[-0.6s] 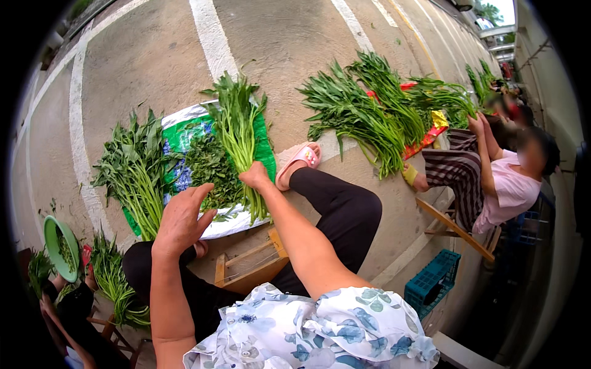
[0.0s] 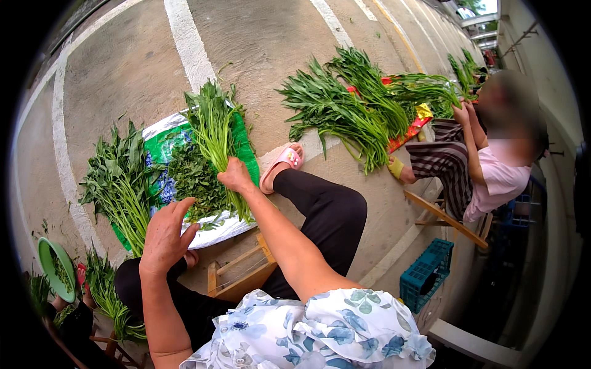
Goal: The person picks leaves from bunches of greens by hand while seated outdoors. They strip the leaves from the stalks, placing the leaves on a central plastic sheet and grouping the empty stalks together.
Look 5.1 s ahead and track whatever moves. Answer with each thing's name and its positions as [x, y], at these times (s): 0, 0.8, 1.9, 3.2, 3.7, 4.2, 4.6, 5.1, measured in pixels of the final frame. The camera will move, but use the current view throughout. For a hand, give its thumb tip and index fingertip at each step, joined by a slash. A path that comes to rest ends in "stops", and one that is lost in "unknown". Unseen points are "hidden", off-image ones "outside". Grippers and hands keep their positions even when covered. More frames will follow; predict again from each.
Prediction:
bunch of thin leafy green stalks: [220, 145] [218, 160] stops
bunch of thick leafy green stalks: [120, 198] [120, 198] [120, 198] [120, 198] [120, 205] [110, 220] [100, 237] [105, 238]
left hand: [193, 228]/[191, 201] [156, 247]/[135, 246] [146, 252]/[129, 250] [146, 256]/[134, 253] [141, 255]/[131, 250] [118, 251]/[118, 252] [114, 247]/[113, 247] [118, 247]/[113, 240]
right hand: [223, 174]/[224, 167] [235, 170]/[243, 158] outside [209, 100]/[208, 92] [217, 97]/[216, 98] [153, 166]/[154, 157] [113, 248]/[131, 243] [101, 251]/[117, 237]

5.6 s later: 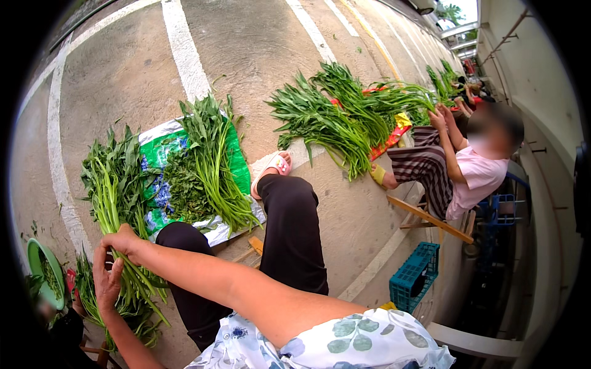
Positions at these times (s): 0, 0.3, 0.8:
bunch of thick leafy green stalks: [111, 221] [109, 211] [224, 78]
left hand: [118, 259]/[110, 244] [113, 242]/[110, 233] [136, 251]/[127, 243]
right hand: [105, 239]/[112, 238] [96, 214]/[100, 218] [205, 83]/[195, 87]

